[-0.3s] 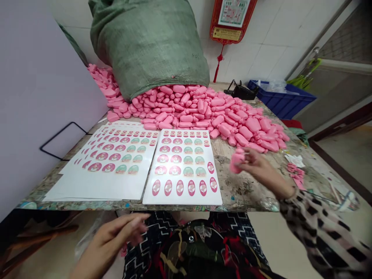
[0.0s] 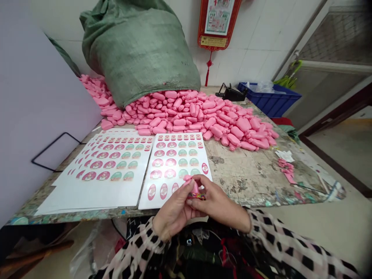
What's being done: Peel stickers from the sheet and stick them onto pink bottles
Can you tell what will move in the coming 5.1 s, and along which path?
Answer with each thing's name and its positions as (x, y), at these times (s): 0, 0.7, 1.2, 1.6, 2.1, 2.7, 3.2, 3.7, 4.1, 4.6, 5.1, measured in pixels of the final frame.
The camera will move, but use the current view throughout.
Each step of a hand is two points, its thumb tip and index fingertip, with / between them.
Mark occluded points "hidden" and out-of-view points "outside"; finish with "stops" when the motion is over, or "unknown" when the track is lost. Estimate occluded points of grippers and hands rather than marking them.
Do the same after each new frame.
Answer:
pink plastic bottle: (192, 188) (199, 169) (199, 169) (199, 169) (200, 169) (198, 169) (190, 171) (190, 174) (190, 178) (179, 203) hidden
pink plastic bottle: (248, 146) (248, 146) (248, 146) (248, 146) (248, 146) (248, 146) (248, 146) (248, 146) (248, 146) (248, 146) (239, 145)
pink oval sticker: (205, 168) (205, 168) (205, 168) (205, 168) (204, 169) (207, 165) (196, 173) (191, 175) (192, 176) (179, 207) hidden
left hand: (194, 182)/(202, 185) (205, 176)/(204, 167) (204, 176)/(202, 167) (203, 176)/(202, 166) (205, 178)/(204, 163) (206, 180)/(203, 163) (181, 154)/(195, 161) (181, 157)/(198, 164) (203, 179)/(201, 173) (190, 200)/(189, 191) (111, 253)/(107, 254)
right hand: (189, 200)/(188, 181) (211, 163)/(211, 164) (211, 164)/(210, 164) (211, 164)/(210, 165) (208, 165)/(211, 166) (212, 165)/(213, 168) (202, 168)/(205, 171) (196, 171)/(200, 173) (197, 174)/(201, 176) (197, 169)/(200, 166) (232, 143)/(235, 138)

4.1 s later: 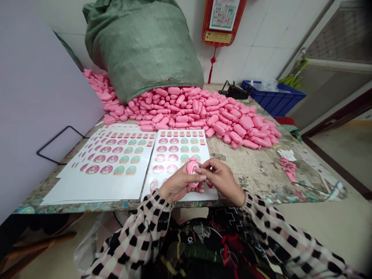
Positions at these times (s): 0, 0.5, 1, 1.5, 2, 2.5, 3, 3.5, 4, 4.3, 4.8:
pink plastic bottle: (192, 173) (181, 197) hidden hidden hidden hidden hidden hidden hidden hidden hidden
pink plastic bottle: (251, 144) (251, 144) (241, 143) (194, 183) (192, 185) (200, 214) (203, 185) stops
pink oval sticker: (194, 171) (181, 201) hidden hidden hidden hidden hidden hidden hidden hidden hidden
left hand: (205, 174)/(203, 169) (192, 194)/(191, 186) (114, 243)/(110, 244) (191, 185)/(200, 181) (193, 175)/(198, 174) (212, 227)/(212, 222) (208, 188)/(206, 179) (209, 190)/(207, 175) stops
right hand: (199, 170)/(203, 172) (199, 165)/(202, 162) (234, 141)/(237, 136) (203, 184)/(199, 183) (215, 188)/(213, 182) (210, 212)/(205, 206) (219, 176)/(218, 177) stops

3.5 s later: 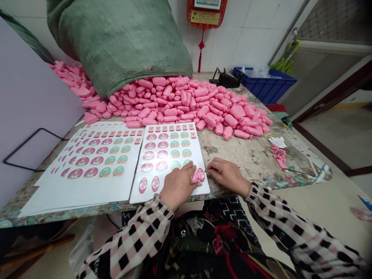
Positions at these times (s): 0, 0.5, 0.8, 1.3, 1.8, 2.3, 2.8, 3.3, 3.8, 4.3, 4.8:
right hand: (209, 170)/(208, 172) (209, 170)/(208, 171) (209, 170)/(208, 171) (208, 169)/(207, 170) (209, 168)/(207, 169) (207, 169)/(207, 170) (205, 167)/(205, 168) (208, 172)/(209, 173) (210, 177)/(210, 180) (209, 175)/(209, 177) (205, 173)/(210, 176)

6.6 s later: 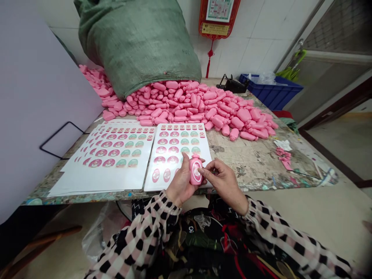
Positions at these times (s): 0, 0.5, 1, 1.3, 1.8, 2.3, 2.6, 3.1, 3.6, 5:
pink plastic bottle: (196, 170) (197, 174) (203, 183) (131, 215) hidden hidden hidden hidden hidden hidden
pink plastic bottle: (234, 134) (234, 134) (234, 134) (234, 132) (235, 133) (187, 188) (191, 176) stops
pink oval sticker: (197, 172) (199, 172) (204, 181) (129, 217) hidden hidden hidden hidden hidden hidden
left hand: (187, 154)/(203, 161) (207, 183)/(204, 169) (216, 188)/(214, 175) (131, 198)/(142, 194) (129, 218)/(134, 212) (197, 189)/(199, 183) (196, 181)/(196, 177) (195, 182)/(195, 168) stops
right hand: (202, 170)/(205, 174) (205, 175)/(206, 176) (204, 169)/(209, 160) (226, 139)/(229, 136) (236, 133)/(240, 133) (209, 171)/(205, 171) (207, 168)/(206, 168) (208, 169)/(207, 171) (208, 170)/(207, 170) (208, 172)/(207, 174)

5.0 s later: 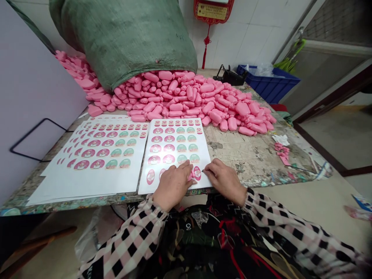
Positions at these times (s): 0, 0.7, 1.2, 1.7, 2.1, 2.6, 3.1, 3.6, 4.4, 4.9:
pink plastic bottle: (190, 175) (190, 177) (190, 177) (190, 175) (185, 177) (187, 175) (188, 175) (186, 182) hidden hidden
pink oval sticker: (197, 173) (197, 173) (197, 173) (197, 174) (202, 170) (190, 173) (189, 175) (188, 179) hidden hidden
left hand: (193, 181)/(193, 166) (193, 182)/(194, 167) (193, 182)/(194, 167) (193, 184)/(193, 165) (194, 179)/(192, 164) (180, 155)/(196, 160) (182, 156)/(197, 161) (197, 188)/(195, 171) unknown
right hand: (207, 171)/(206, 173) (205, 170)/(204, 173) (205, 169)/(205, 171) (200, 170)/(205, 173) (208, 166)/(211, 170) (196, 169)/(200, 172) (195, 171)/(199, 173) (202, 172)/(205, 168) (221, 127)/(224, 124) (226, 136)/(229, 130)

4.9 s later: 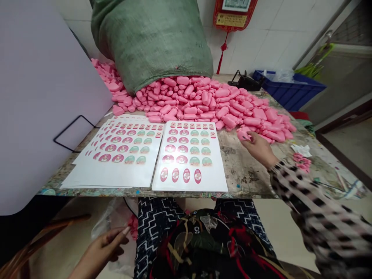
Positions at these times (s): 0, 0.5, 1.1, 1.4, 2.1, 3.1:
pink plastic bottle: (244, 135) (185, 197) (189, 179) (189, 179) (189, 180) (185, 179)
left hand: (130, 230)/(130, 231) (188, 182)/(194, 177) (191, 184)/(191, 171) (192, 184)/(192, 171) (192, 185)/(193, 171) (193, 181)/(192, 168)
right hand: (240, 141)/(243, 136) (197, 201)/(193, 192) (205, 169)/(205, 169) (205, 170)/(206, 171) (205, 174)/(205, 176) (208, 169)/(211, 173)

